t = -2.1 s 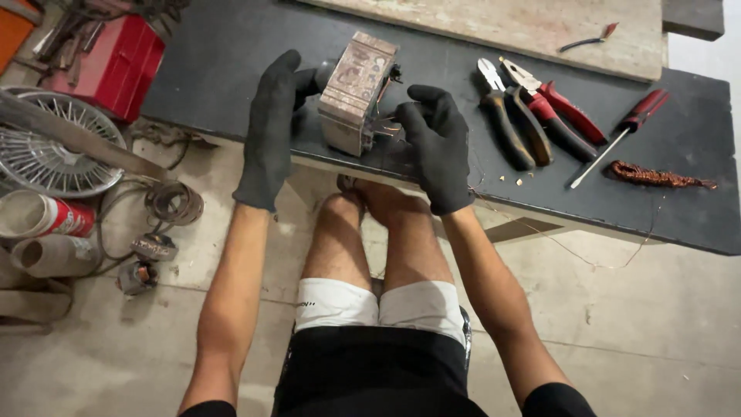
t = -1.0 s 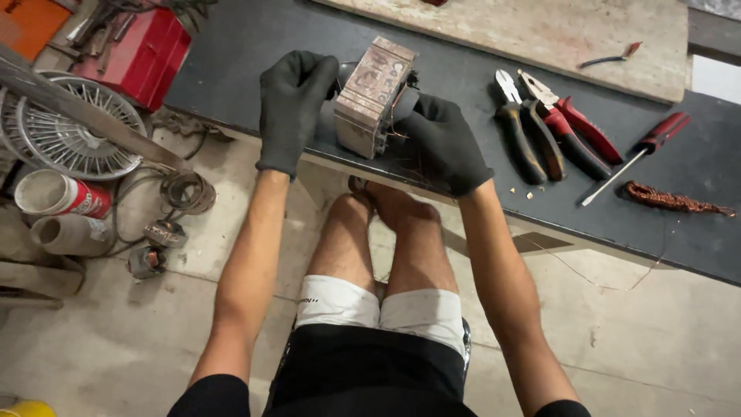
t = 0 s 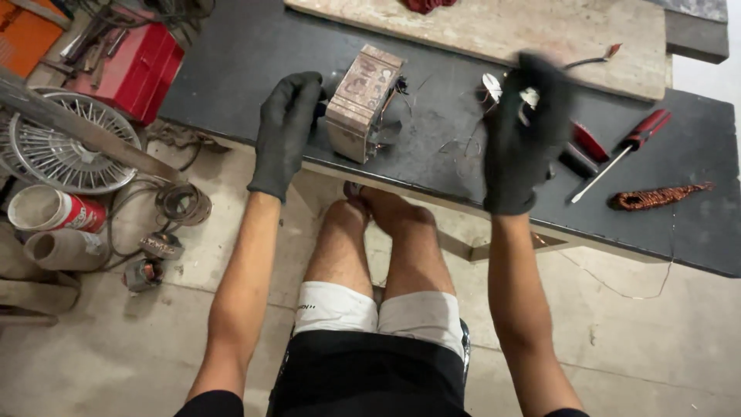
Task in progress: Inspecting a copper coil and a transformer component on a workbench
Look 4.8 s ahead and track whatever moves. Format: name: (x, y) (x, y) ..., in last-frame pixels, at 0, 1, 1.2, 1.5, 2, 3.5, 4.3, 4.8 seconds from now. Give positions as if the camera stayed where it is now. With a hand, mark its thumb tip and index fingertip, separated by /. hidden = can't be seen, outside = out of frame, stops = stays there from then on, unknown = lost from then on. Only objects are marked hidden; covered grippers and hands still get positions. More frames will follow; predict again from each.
thin loose copper wire: (477, 122) (466, 121) (465, 114) (473, 113) (460, 93) (466, 60) (445, 58) (450, 59)
left hand: (313, 84)/(321, 81) (329, 74)/(335, 66) (329, 73)/(322, 93) (325, 70)/(319, 96) (317, 95)/(317, 100) (325, 124)/(337, 99) (331, 67)/(331, 77) (320, 66)/(316, 100)
right hand: (509, 79)/(517, 60) (398, 106)/(389, 97) (391, 126)/(405, 134) (409, 121)/(409, 104) (398, 129)/(399, 115) (420, 97)/(427, 89) (387, 122)/(383, 97) (392, 117)/(388, 97)

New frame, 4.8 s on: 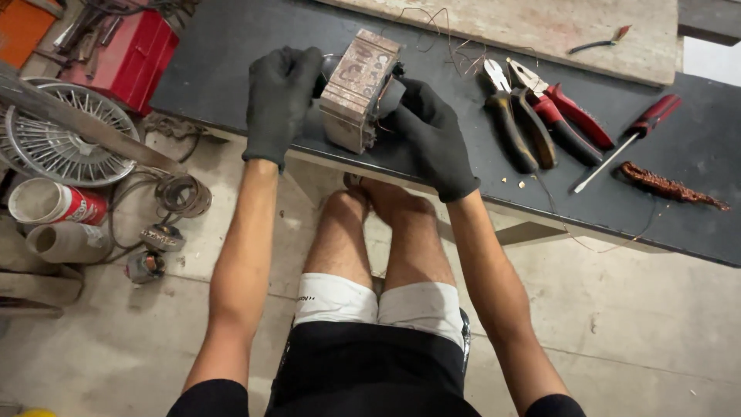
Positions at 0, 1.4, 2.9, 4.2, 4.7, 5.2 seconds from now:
thin loose copper wire: (452, 44) (456, 30) (470, 37) (462, 33) (466, 33) (459, 30)
left hand: (316, 53)/(312, 88) (319, 107)/(340, 85) (335, 99)/(339, 81) (314, 67)/(318, 91) (332, 102)/(338, 87) (310, 93)/(326, 78)
right hand: (391, 106)/(387, 85) (425, 95)/(427, 83) (406, 95)/(408, 84) (398, 94)/(395, 86) (413, 92)/(408, 83) (410, 90)/(412, 94)

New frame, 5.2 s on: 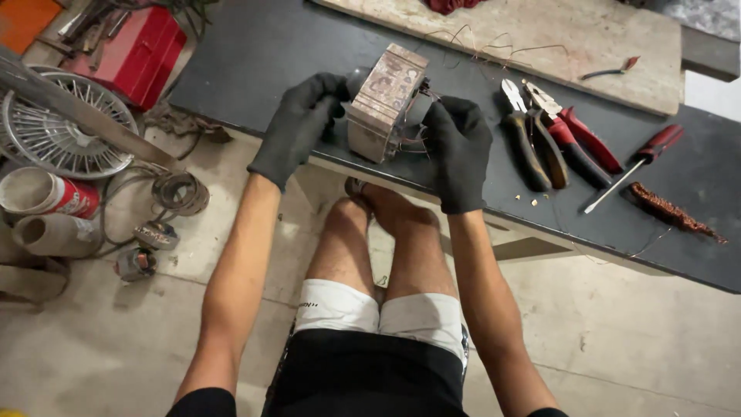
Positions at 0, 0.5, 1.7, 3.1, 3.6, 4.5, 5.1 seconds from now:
thin loose copper wire: (489, 49) (476, 53) (488, 58) (491, 56) (495, 52) (500, 61) (491, 54)
left hand: (335, 99)/(352, 85) (351, 62)/(350, 76) (354, 115)/(358, 97) (339, 70)/(345, 63) (360, 58)/(342, 93) (352, 61)/(351, 92) (362, 100)/(355, 97)
right hand: (436, 103)/(437, 107) (413, 109)/(409, 100) (418, 96)/(428, 94) (421, 108)/(420, 88) (423, 116)/(423, 87) (427, 122)/(425, 99) (425, 113)/(423, 93)

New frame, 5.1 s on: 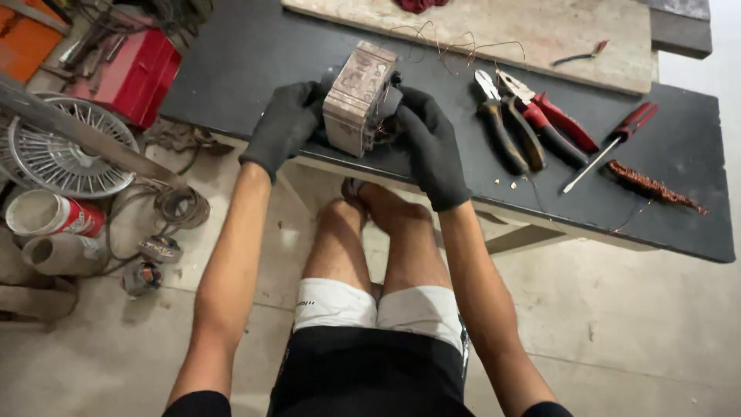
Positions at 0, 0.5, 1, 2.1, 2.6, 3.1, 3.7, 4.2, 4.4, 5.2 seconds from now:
thin loose copper wire: (457, 46) (454, 53) (435, 134) (501, 148) (513, 133) (508, 121) (504, 124) (502, 118) (500, 115) (487, 129)
left hand: (341, 100)/(335, 98) (344, 83)/(344, 89) (323, 111)/(336, 87) (317, 74)/(329, 67) (322, 67)/(325, 68) (323, 62)/(329, 66) (330, 63)/(318, 91) (323, 70)/(325, 85) (331, 67)/(331, 91) (320, 77)/(335, 82)
right hand: (398, 106)/(397, 89) (380, 125)/(393, 87) (432, 136)/(433, 101) (421, 102)/(416, 93) (410, 108)/(399, 97) (410, 95)/(405, 91) (409, 99)/(402, 81) (418, 117)/(399, 87) (417, 114)/(400, 84) (398, 128)/(397, 80)

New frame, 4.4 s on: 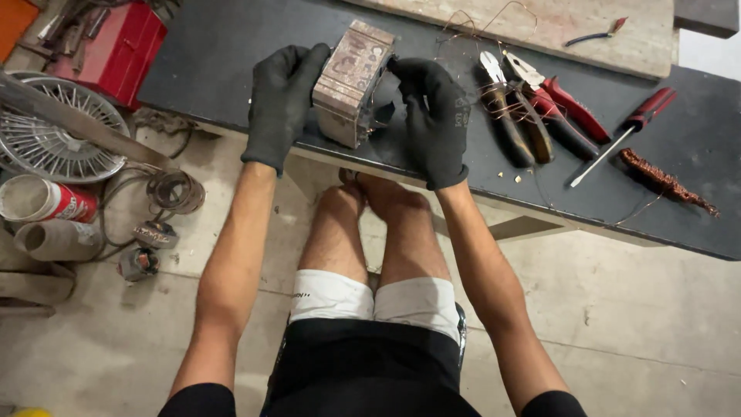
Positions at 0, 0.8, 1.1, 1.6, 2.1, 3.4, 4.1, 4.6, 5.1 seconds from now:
thin loose copper wire: (507, 102) (494, 116) (489, 118) (491, 121) (491, 130) (510, 129) (556, 28) outside (544, 15)
left hand: (322, 47)/(322, 74) (310, 58)/(327, 63) (288, 130)/(288, 124) (306, 215)/(326, 219) (318, 215)/(329, 212) (315, 112)/(329, 96) (312, 106)/(330, 78) (292, 73)/(314, 68) (273, 11)/(275, 40)
right hand: (417, 99)/(398, 66) (396, 115)/(395, 62) (395, 112)/(393, 93) (397, 109)/(392, 96) (403, 114)/(402, 97) (423, 94)/(417, 96) (501, 84)/(560, 54) (409, 97)/(400, 73) (405, 107)/(403, 79)

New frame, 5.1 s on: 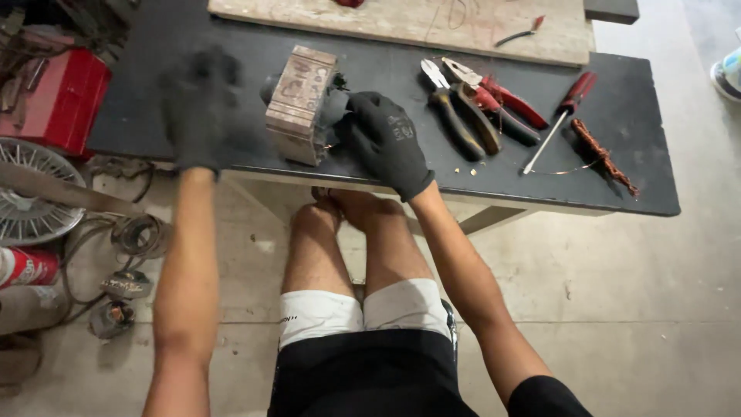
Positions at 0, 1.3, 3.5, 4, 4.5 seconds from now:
twisted copper wire bundle: (602, 156) (602, 156) (657, 143) outside outside
thin loose copper wire: (465, 25) (425, 36) hidden hidden hidden
left hand: (211, 51)/(217, 77) (327, 292)/(330, 275) unknown
right hand: (352, 124)/(346, 99) (537, 332)/(540, 317) (595, 154)/(588, 151) outside/(731, 96) outside/(700, 160)

